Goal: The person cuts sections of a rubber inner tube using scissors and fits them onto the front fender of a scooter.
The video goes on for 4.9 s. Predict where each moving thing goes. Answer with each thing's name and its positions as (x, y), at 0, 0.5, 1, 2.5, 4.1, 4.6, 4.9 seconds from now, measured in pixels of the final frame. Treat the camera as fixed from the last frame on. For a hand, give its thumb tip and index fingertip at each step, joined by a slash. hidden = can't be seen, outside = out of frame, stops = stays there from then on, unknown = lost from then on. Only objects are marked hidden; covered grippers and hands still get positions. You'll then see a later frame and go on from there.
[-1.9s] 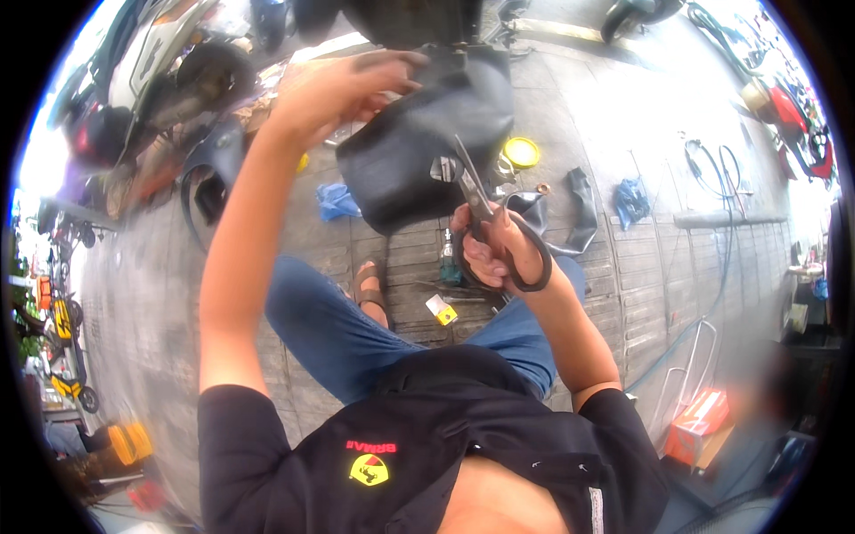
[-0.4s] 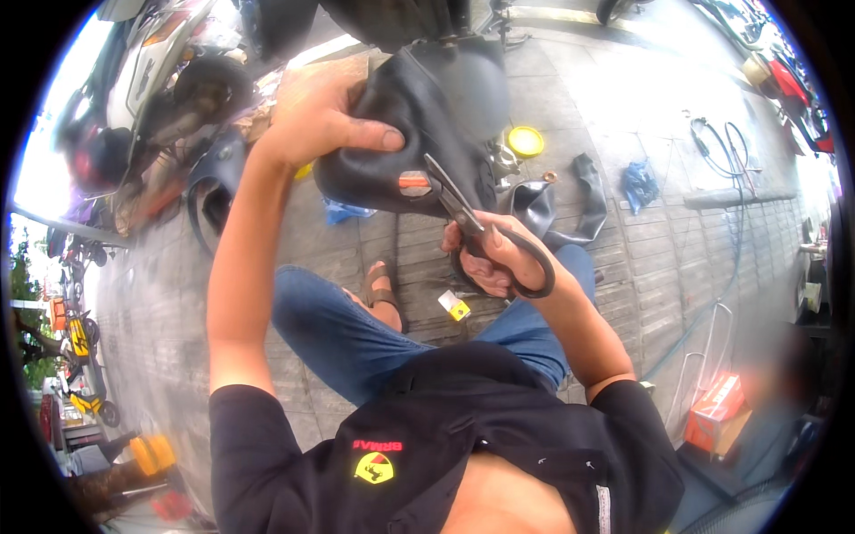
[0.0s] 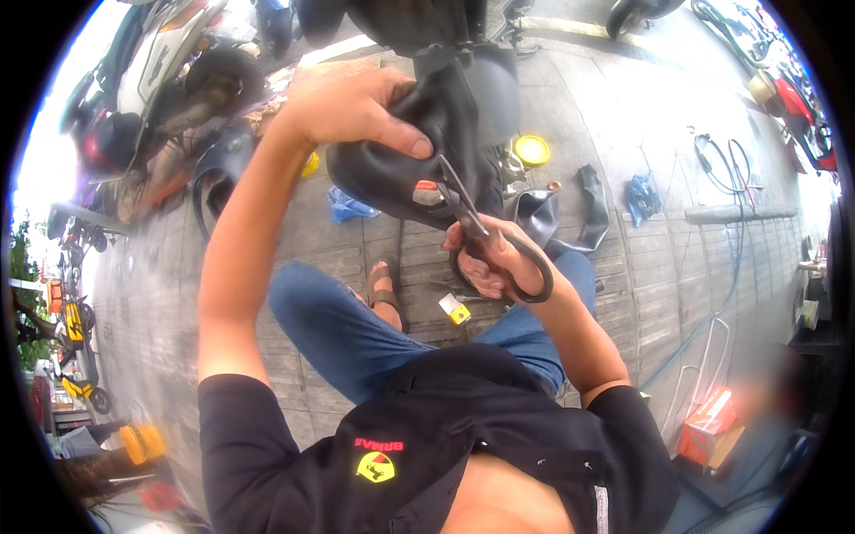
black rubber inner tube piece with a hole: (421, 147) (417, 170) (454, 152) (433, 160) (448, 136) (430, 137) (427, 149)
large black-handled scissors: (478, 230) (475, 243) (493, 216) (482, 241) (514, 210) (505, 212) (496, 214)
left hand: (425, 155)/(430, 129) (446, 171)/(449, 149) (385, 102)/(416, 116) (441, 156)/(435, 127) (378, 101)/(425, 118) (397, 111)/(400, 89) (426, 127)/(428, 102)
right hand: (497, 232)/(450, 245) (496, 246)/(455, 256) (517, 208)/(466, 232) (493, 242)/(464, 253) (541, 187)/(490, 213) (507, 197)/(482, 217) (504, 203)/(474, 223)

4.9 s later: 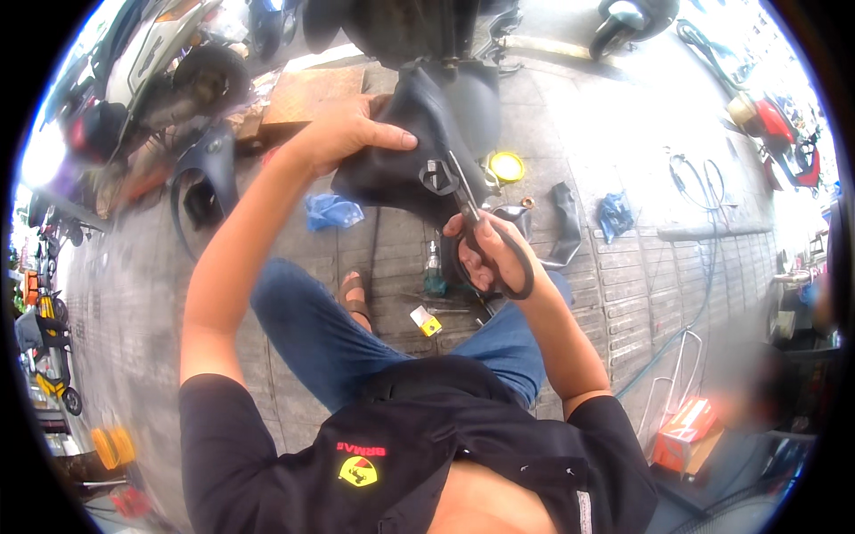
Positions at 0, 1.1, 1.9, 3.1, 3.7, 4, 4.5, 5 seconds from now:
black rubber inner tube piece with a hole: (412, 160) (401, 167) (400, 175) (381, 143) (456, 41) outside outside outside
large black-handled scissors: (477, 224) (475, 243) (474, 243) (512, 267) (567, 249) stops
left hand: (413, 138)/(416, 115) (425, 167)/(434, 148) (433, 187)/(441, 169) (382, 164)/(386, 147) (450, 27)/(439, 13) outside outside outside
right hand: (483, 215)/(453, 234) (483, 245)/(452, 259) (466, 248)/(448, 256) (522, 286)/(521, 260) (510, 65)/(505, 44) outside outside outside

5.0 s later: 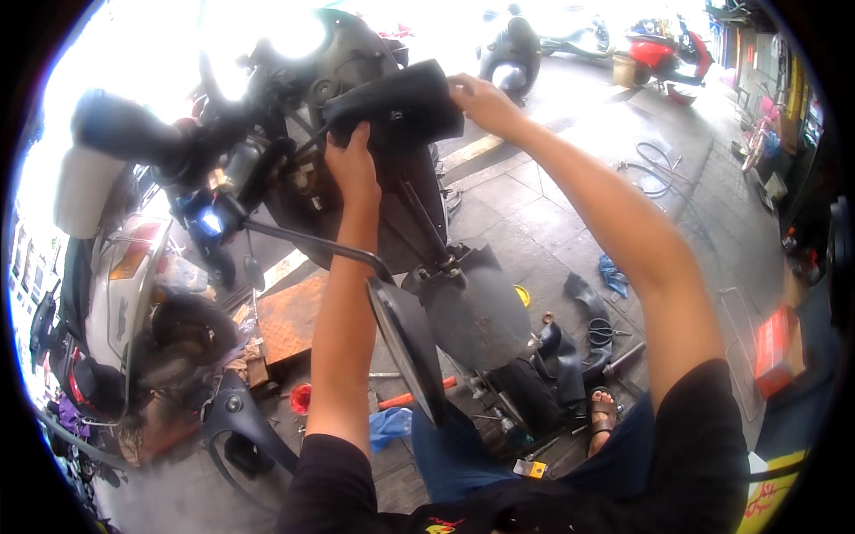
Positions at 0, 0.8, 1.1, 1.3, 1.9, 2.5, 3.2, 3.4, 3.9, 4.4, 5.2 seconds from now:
black rubber inner tube piece with a hole: (397, 107) (416, 144) (437, 181) (446, 182) (456, 205) (543, 256) (561, 296) (561, 300) (546, 329) (559, 333) (548, 343)
left hand: (362, 123)/(350, 116) (385, 142)/(386, 135) (423, 153)/(443, 150) (431, 151)/(457, 151) (424, 162)/(444, 162) (511, 235)/(519, 233) (559, 303)/(548, 268) (554, 312)/(542, 284) (543, 324)/(532, 311) (553, 323)/(548, 319) (545, 321)/(541, 317)
right hand: (445, 91)/(445, 82) (450, 114)/(464, 100) (460, 182)/(472, 168) (472, 177)/(470, 176) (576, 211)/(569, 221) (570, 235)/(554, 227) (572, 276)/(565, 264) (572, 280)/(568, 267) (563, 312)/(560, 292) (570, 314)/(573, 303) (557, 327)/(560, 315)

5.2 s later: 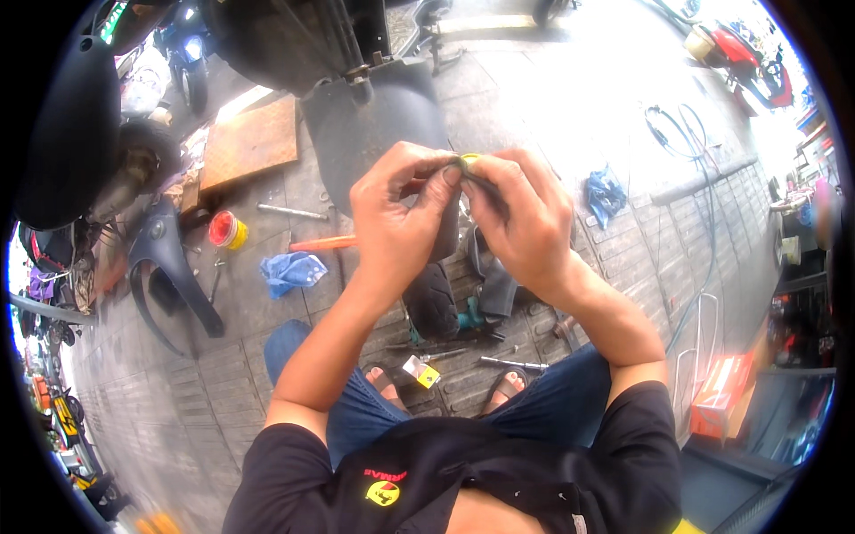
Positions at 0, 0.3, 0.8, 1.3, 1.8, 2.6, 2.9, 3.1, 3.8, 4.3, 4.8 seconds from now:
black rubber inner tube piece with a hole: (452, 207) (465, 203) (472, 208) (509, 274) (513, 257) (510, 266) (501, 270) (502, 271) (520, 236) (556, 220) (509, 237)
large black-handled scissors: (560, 252) (560, 252) (560, 252) (560, 252) (569, 260) (598, 257) (588, 259) (578, 260) (582, 242) (623, 230) (649, 230)
left hand: (457, 169)/(453, 161) (460, 162)/(460, 150) (453, 160)/(456, 147) (494, 236)/(497, 230) (509, 254)/(514, 240) (498, 240)/(497, 223) (489, 244)/(486, 229) (490, 243)/(485, 229) (530, 232)/(523, 205) (525, 249)/(514, 196) (489, 214)/(490, 196)
right hand: (478, 190)/(483, 169) (480, 186)/(490, 168) (531, 208)/(516, 199) (562, 246)/(566, 239) (552, 267)/(563, 260) (555, 280)/(564, 216) (545, 284)/(551, 221) (544, 283)/(550, 225) (557, 232)/(530, 217) (596, 225)/(566, 199) (597, 221)/(597, 201)

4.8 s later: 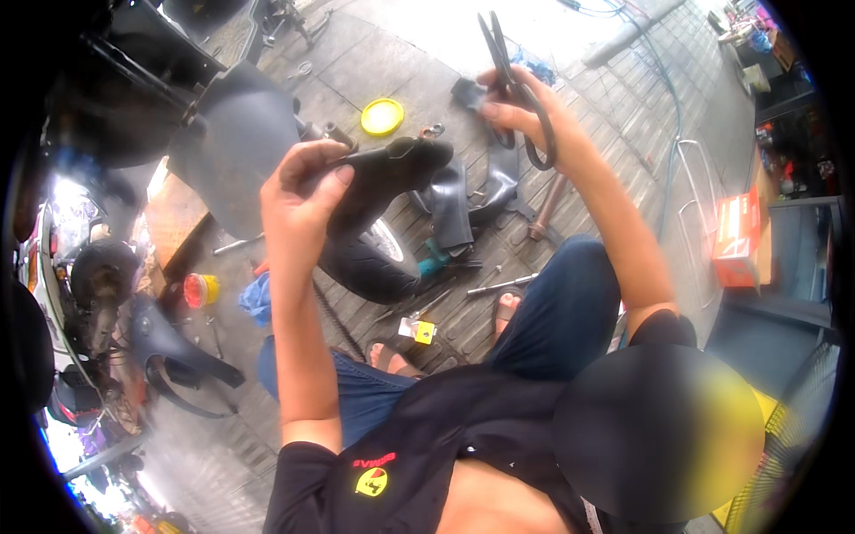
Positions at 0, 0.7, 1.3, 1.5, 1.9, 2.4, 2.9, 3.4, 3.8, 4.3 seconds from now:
black rubber inner tube piece with a hole: (381, 180) (388, 200) (396, 203) (393, 201) (383, 168) (386, 157) (357, 151) (329, 185) (339, 200) (355, 205)
large black-handled scissors: (513, 93) (501, 151) (478, 159) (440, 161) (396, 154) (373, 136) (303, 125) (290, 133) (321, 127) (364, 142)
left hand: (345, 171)/(340, 152) (325, 187)/(315, 166) (358, 197)/(353, 184) (377, 197)/(372, 182) (386, 170)/(379, 159) (379, 158)/(377, 140) (361, 158)/(358, 133) (320, 160)/(318, 140) (329, 151)/(330, 135) (332, 154)/(335, 142)
right hand: (485, 111)/(483, 89) (451, 182)/(427, 123) (455, 181)/(432, 127) (427, 186)/(403, 130) (407, 161)/(401, 114) (396, 159)/(394, 113) (376, 147)/(376, 97) (336, 156)/(336, 104) (352, 143)/(348, 100) (395, 174)/(382, 113)

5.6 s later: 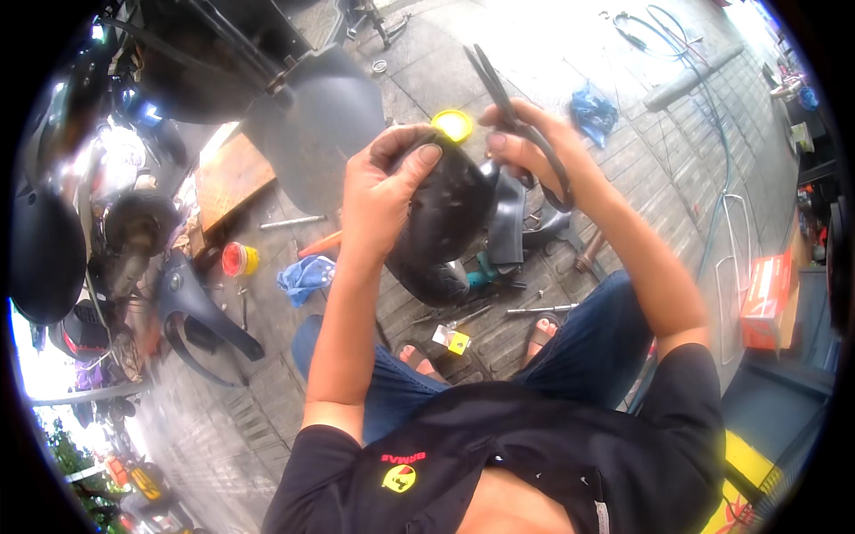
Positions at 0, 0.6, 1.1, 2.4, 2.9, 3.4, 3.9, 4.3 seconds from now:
black rubber inner tube piece with a hole: (445, 200) (481, 168) (412, 190) (309, 198) (311, 163) (227, 42) outside outside
large black-handled scissors: (516, 127) (536, 119) (542, 126) (541, 256) (541, 256) (541, 256) (541, 256) hidden
left hand: (434, 146)/(435, 135) (388, 174)/(432, 145) (392, 164)/(398, 140) (263, 176)/(286, 130) (241, 193)/(250, 160) (175, 54)/(178, 39) outside outside
right hand: (488, 141)/(487, 124) (519, 142)/(484, 116) (510, 147)/(494, 121) (330, 143)/(327, 104) (374, 98)/(363, 79) (266, 10)/outside unknown

